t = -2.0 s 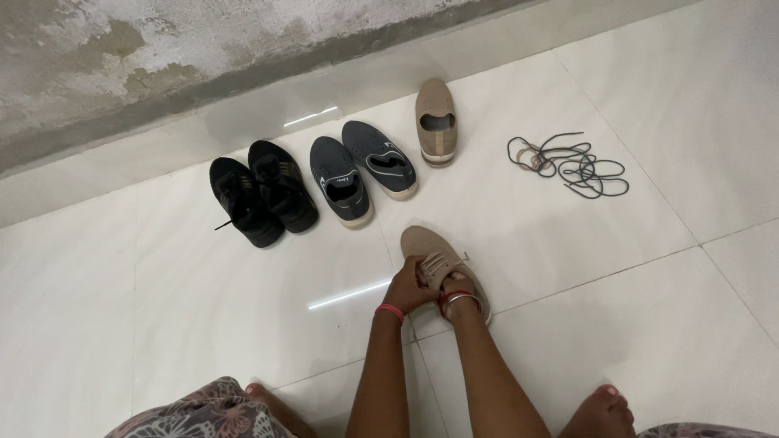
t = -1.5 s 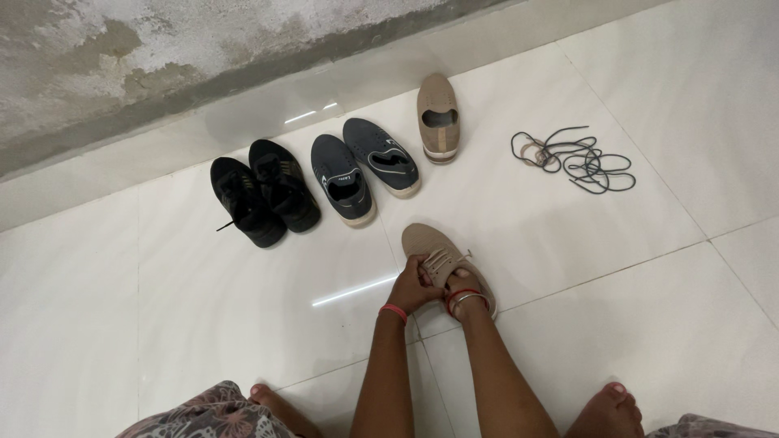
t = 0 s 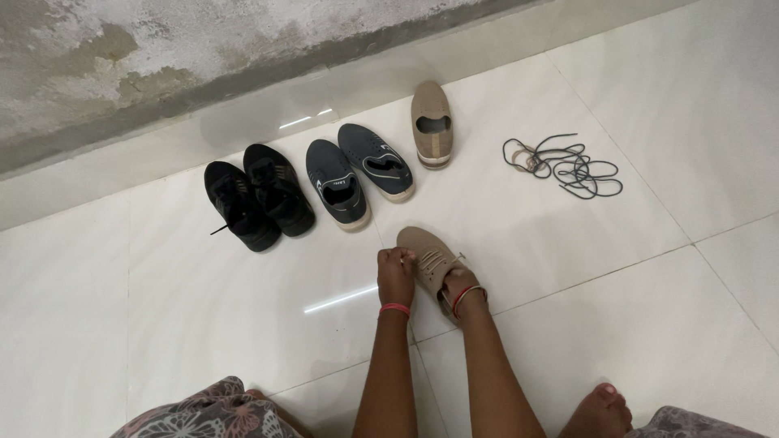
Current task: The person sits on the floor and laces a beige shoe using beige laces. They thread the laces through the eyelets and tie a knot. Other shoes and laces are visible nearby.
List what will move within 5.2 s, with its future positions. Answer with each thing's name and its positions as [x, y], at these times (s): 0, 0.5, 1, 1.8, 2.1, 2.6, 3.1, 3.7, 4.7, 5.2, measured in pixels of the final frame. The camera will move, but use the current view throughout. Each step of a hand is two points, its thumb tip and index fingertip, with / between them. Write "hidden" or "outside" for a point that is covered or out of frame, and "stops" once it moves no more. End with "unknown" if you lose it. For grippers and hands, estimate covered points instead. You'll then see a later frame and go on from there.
beige shoe: [439, 273] [448, 284] [439, 272] [429, 255] [428, 256] [430, 254] [429, 258] [430, 259] [427, 268] [427, 268]
beige shoelace: [426, 259] [441, 233] [454, 238] [450, 240] [443, 242] [446, 243] [441, 242] [440, 245] [441, 247] [432, 240]
left hand: [411, 254]/[411, 255] [437, 208]/[436, 200] [483, 280]/[468, 294] [425, 255]/[416, 256] [433, 258]/[427, 257] [433, 263]/[427, 267] [426, 271]/[429, 268] [431, 269]/[433, 267] [419, 235]/[428, 239] [424, 218]/[432, 219]
right hand: [444, 274]/[439, 275] [456, 216]/[438, 208] [518, 204]/[511, 191] [476, 220]/[486, 200] [459, 246]/[465, 237] [453, 247]/[457, 240] [446, 247]/[444, 239] [445, 249]/[447, 240] [458, 237]/[456, 224] [441, 230]/[438, 215]

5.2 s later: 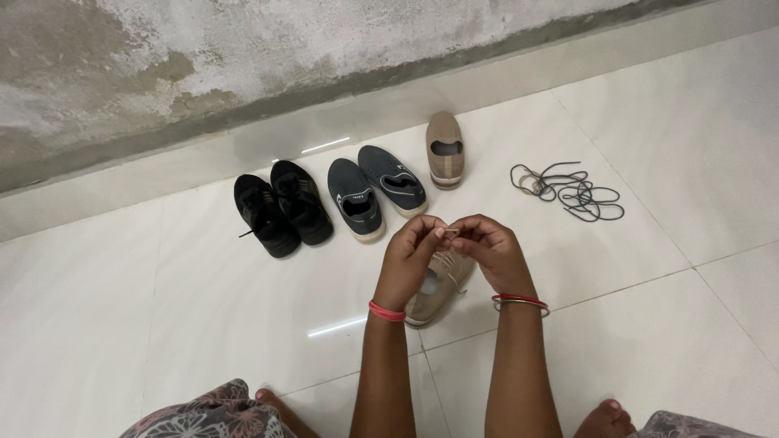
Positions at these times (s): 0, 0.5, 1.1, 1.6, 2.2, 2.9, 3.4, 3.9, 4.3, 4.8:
beige shoe: [441, 279] [441, 279] [447, 278] [456, 279] stops
beige shoelace: [448, 249] [448, 252] [444, 265] [453, 271] [455, 272] [451, 269] stops
left hand: [442, 228]/[449, 230] [445, 241]/[444, 237] [427, 292]/[414, 285] [452, 309]/[431, 267] [450, 307]/[439, 266] [447, 304]/[442, 268] [447, 304]/[434, 268] [449, 307]/[431, 270] [436, 285]/[436, 271] [436, 275]/[434, 274]
right hand: [456, 242]/[453, 229] [454, 239]/[451, 237] [435, 293]/[432, 290] [453, 282]/[454, 274] [450, 277]/[452, 270] [451, 286]/[447, 277] stops

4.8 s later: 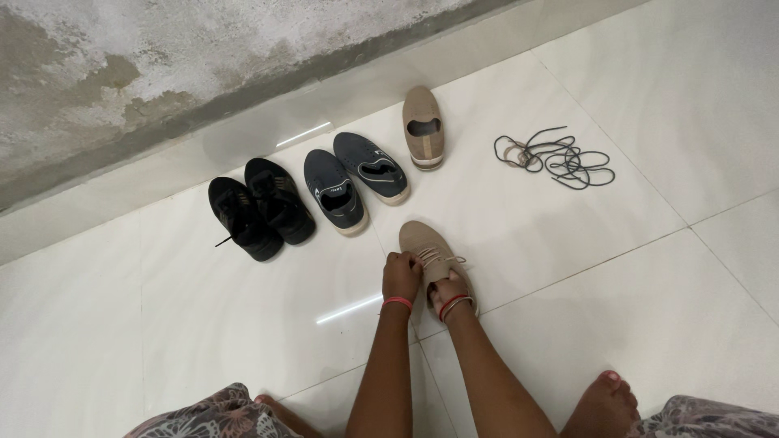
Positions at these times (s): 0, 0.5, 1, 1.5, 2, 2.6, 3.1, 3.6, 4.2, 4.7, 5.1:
beige shoe: [438, 266] [435, 267] [443, 274] [443, 274] [440, 265] [428, 273] [424, 265] [424, 265] [425, 267] [427, 266] [418, 272]
beige shoelace: [428, 257] [424, 256] [417, 247] [426, 221] [437, 239] [435, 238] [430, 241] [430, 248] stops
left hand: [419, 265]/[417, 263] [399, 250]/[398, 251] [392, 217]/[389, 219] [427, 205]/[413, 202] [481, 292]/[466, 293] [438, 277]/[425, 290] [427, 281]/[429, 270] [424, 280]/[428, 270] [423, 278]/[425, 269] [418, 276]/[417, 280] [410, 242]/[417, 247]
right hand: [435, 276]/[437, 262] [435, 277]/[435, 267] [448, 235]/[448, 231] [448, 201]/[429, 203] [475, 196]/[473, 189] [477, 204]/[478, 198] [466, 223]/[461, 218] [440, 253]/[437, 251] [436, 263]/[431, 260] [436, 259]/[434, 252] [433, 243]/[425, 236]

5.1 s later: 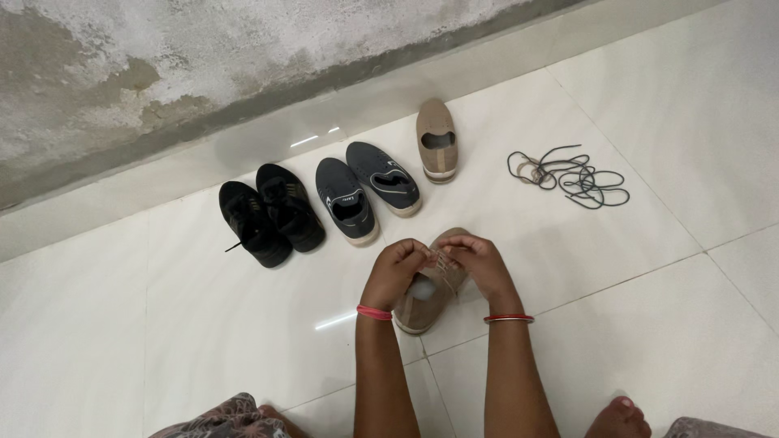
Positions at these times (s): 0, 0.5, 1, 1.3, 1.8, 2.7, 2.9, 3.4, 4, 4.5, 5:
beige shoe: [433, 281] [433, 281] [447, 275] [453, 273] [453, 274] [449, 271] [445, 270] [455, 285] [443, 274] [433, 271] [432, 271]
left hand: [426, 250]/[432, 255] [423, 242]/[424, 243] [424, 286]/[415, 270] [435, 291]/[429, 258] [441, 291]/[435, 263] [433, 264]/[431, 262] [425, 260]/[422, 258] [445, 221]/[440, 217] [463, 294]/[456, 299] [436, 281]/[438, 275] [433, 279]/[439, 276]
right hand: [447, 250]/[439, 243] [441, 250]/[439, 247] [433, 283]/[429, 292] [444, 276]/[438, 276] [446, 281]/[441, 274] [437, 280]/[433, 280] [436, 281]/[440, 290] [454, 230]/[440, 224] [490, 214]/[486, 204] [460, 249]/[457, 243] [446, 263]/[444, 259]

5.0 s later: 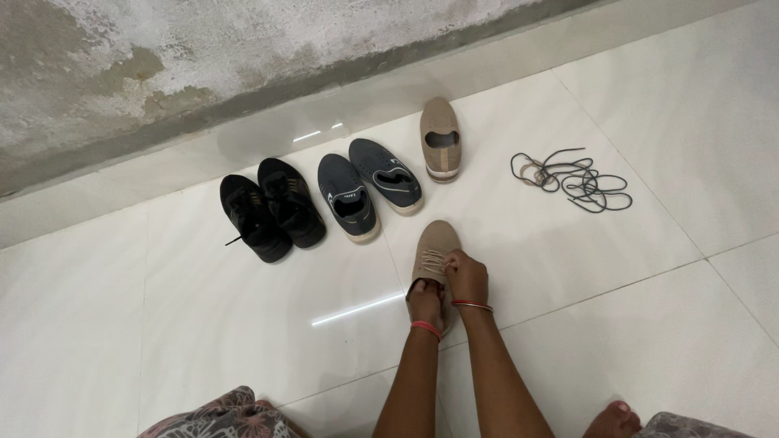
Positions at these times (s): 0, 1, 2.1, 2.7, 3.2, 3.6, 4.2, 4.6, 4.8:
beige shoe: [433, 274] [439, 284] [449, 274] [450, 276] [453, 278] [456, 280] [453, 302] stops
beige shoelace: [437, 262] [445, 262] [445, 259] [447, 261] [449, 264] [449, 263] [445, 272] stops
left hand: [434, 282]/[440, 279] [431, 253]/[431, 263] [433, 296]/[428, 263] [435, 271]/[432, 269] [436, 273]/[435, 268] [428, 262]/[427, 260] [428, 244]/[428, 245] [413, 244]/[417, 244] [450, 251]/[450, 249]
right hand: [448, 267]/[446, 262] [458, 251]/[452, 243] [435, 280]/[433, 284] [443, 281]/[441, 278] [448, 282]/[448, 282] [451, 278]/[447, 282] [463, 290]/[464, 285] [473, 272]/[469, 269] [446, 276]/[438, 274]

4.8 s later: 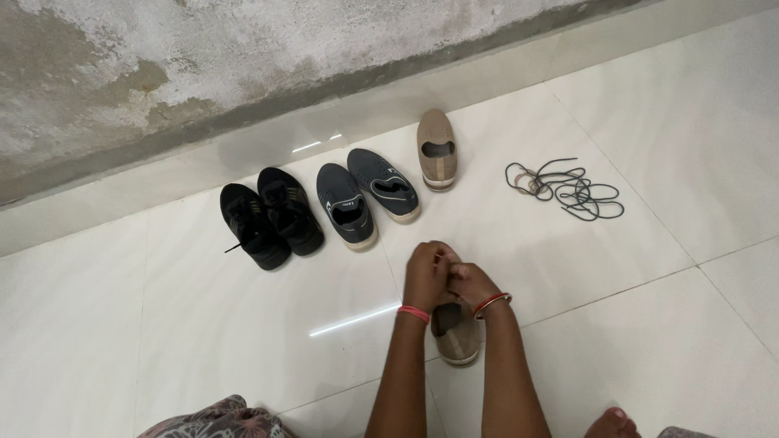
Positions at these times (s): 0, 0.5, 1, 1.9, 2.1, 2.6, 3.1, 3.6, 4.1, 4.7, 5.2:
left hand: [447, 255]/[448, 253] [447, 276]/[447, 269] [454, 281]/[456, 278] [446, 283]/[449, 278] [441, 287]/[441, 278] [441, 285]/[432, 280] [426, 287]/[415, 300] [415, 273]/[421, 285] [422, 279]/[420, 287] [441, 287]/[439, 283] [434, 276]/[434, 276]
right hand: [444, 281]/[436, 279] [460, 266]/[454, 268] [459, 266]/[452, 268] [453, 289]/[453, 290] [466, 270]/[458, 268] [450, 282]/[445, 274] [464, 274]/[461, 269] [467, 286]/[465, 285] [466, 284]/[464, 284] [454, 259]/[444, 258] [439, 280]/[438, 274]

